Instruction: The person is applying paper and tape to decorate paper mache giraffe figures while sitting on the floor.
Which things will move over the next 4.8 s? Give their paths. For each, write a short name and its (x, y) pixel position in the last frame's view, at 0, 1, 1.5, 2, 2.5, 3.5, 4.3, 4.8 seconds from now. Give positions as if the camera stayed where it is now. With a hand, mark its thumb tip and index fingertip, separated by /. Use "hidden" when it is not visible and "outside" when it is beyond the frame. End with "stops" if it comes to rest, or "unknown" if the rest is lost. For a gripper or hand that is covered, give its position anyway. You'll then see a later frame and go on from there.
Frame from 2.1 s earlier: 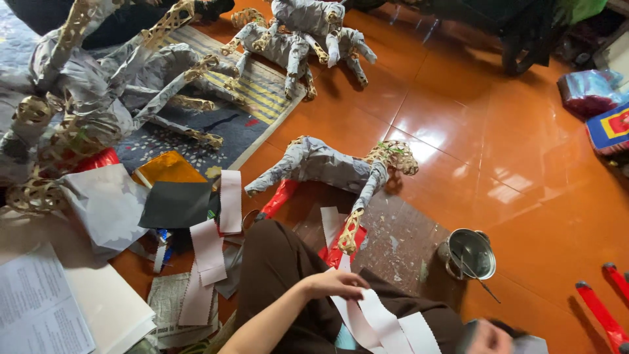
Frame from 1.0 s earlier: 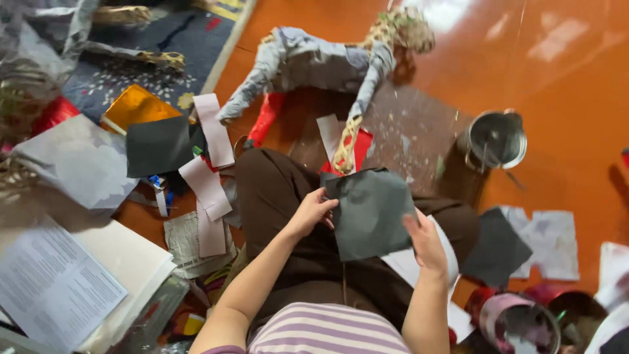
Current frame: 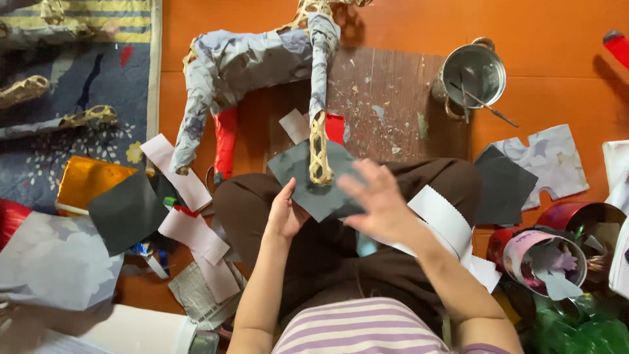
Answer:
paper mache giraffe figure with red legs: (263, 59) (256, 61) (241, 54) (243, 51) (240, 53) (238, 50) (253, 44) (254, 37)
black paper sheet: (316, 179) (325, 181) (325, 178) (315, 174) (304, 167) (295, 160) (303, 162) (302, 160)
black paper sheet: (501, 187) (501, 187) (501, 187) (501, 187) (501, 187) (490, 167) (514, 152) (514, 152)
red paper strip with white backing: (442, 216) (442, 216) (442, 216) (442, 216) (442, 216) (442, 216) (467, 145) (438, 106)
left hand: (293, 179)/(312, 176) (313, 154)/(309, 145) (313, 151)/(309, 132) (310, 150)/(310, 132) (301, 143)/(307, 131) (300, 150)/(300, 141) (309, 153)/(309, 137) (309, 149)/(311, 134)
right hand: (352, 204)/(353, 170) (319, 153)/(327, 144) (360, 162)/(352, 152) (317, 162)/(324, 155) (302, 163)/(306, 134) (507, 176)/(539, 171) (476, 114)/(475, 107) (441, 71)/(446, 65)

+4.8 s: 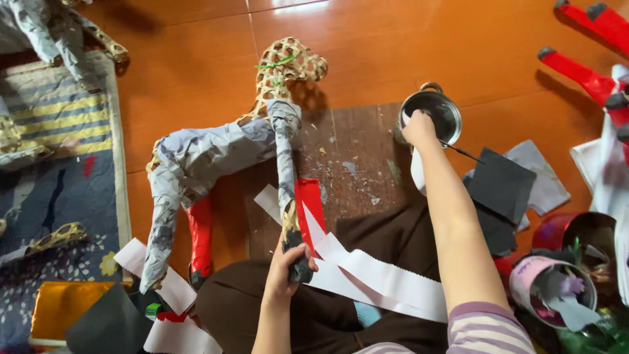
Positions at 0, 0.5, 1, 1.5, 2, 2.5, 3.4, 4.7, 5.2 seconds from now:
paper mache giraffe figure with red legs: (226, 149) (216, 152) (233, 140) (239, 156) (249, 165) (249, 165) (244, 163) (227, 180) (232, 172)
black paper sheet: (297, 258) (300, 256) (309, 248) hidden hidden hidden (325, 271) hidden (319, 274)
red paper strip with white backing: (418, 167) (417, 165) (393, 226) (380, 237) (386, 228) (391, 222) (384, 219) (239, 223) (309, 224)
left hand: (302, 245)/(301, 226) (305, 241)/(303, 226) (295, 214)/(307, 214) (274, 256)/(292, 247) (293, 250)/(295, 247) (308, 262)/(299, 249) (328, 249)/(309, 232) (302, 200)/(298, 184) (318, 244)/(307, 232)
right hand: (410, 126)/(414, 120) (408, 131)/(398, 121) (320, 245)/(306, 229) (314, 270)/(296, 257) (339, 251)/(333, 262) (338, 250)/(332, 245) (341, 243)/(334, 250) (307, 264)/(317, 230) (324, 233)/(319, 235)

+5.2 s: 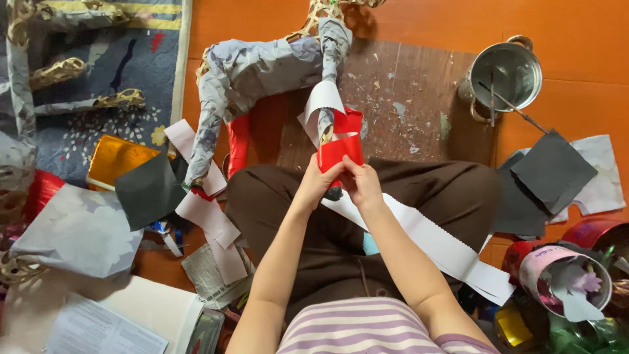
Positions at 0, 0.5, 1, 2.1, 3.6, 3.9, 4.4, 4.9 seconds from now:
paper mache giraffe figure with red legs: (273, 69) (269, 69) (275, 73) (265, 66) (268, 65) (270, 66) (260, 68) (253, 56)
black paper sheet: (333, 193) (334, 195) (336, 196) (326, 195) (323, 196) (325, 200) (319, 203) (309, 203)
red paper strip with white backing: (336, 143) (336, 126) (290, 128) (350, 142) (343, 134) (321, 149) (338, 106) (322, 119)
left hand: (339, 162)/(332, 150) (338, 164)/(330, 149) (274, 112)/(236, 98) (332, 157)/(313, 133) (333, 142)/(311, 116) (334, 147)/(305, 114) (343, 99)/(330, 59) (322, 120)/(316, 107)
right hand: (348, 157)/(343, 158) (324, 150)/(319, 150) (318, 155)/(324, 141) (331, 136)/(322, 142) (330, 126)/(324, 131) (319, 123)/(316, 124) (328, 123)/(328, 118) (336, 127)/(330, 131)

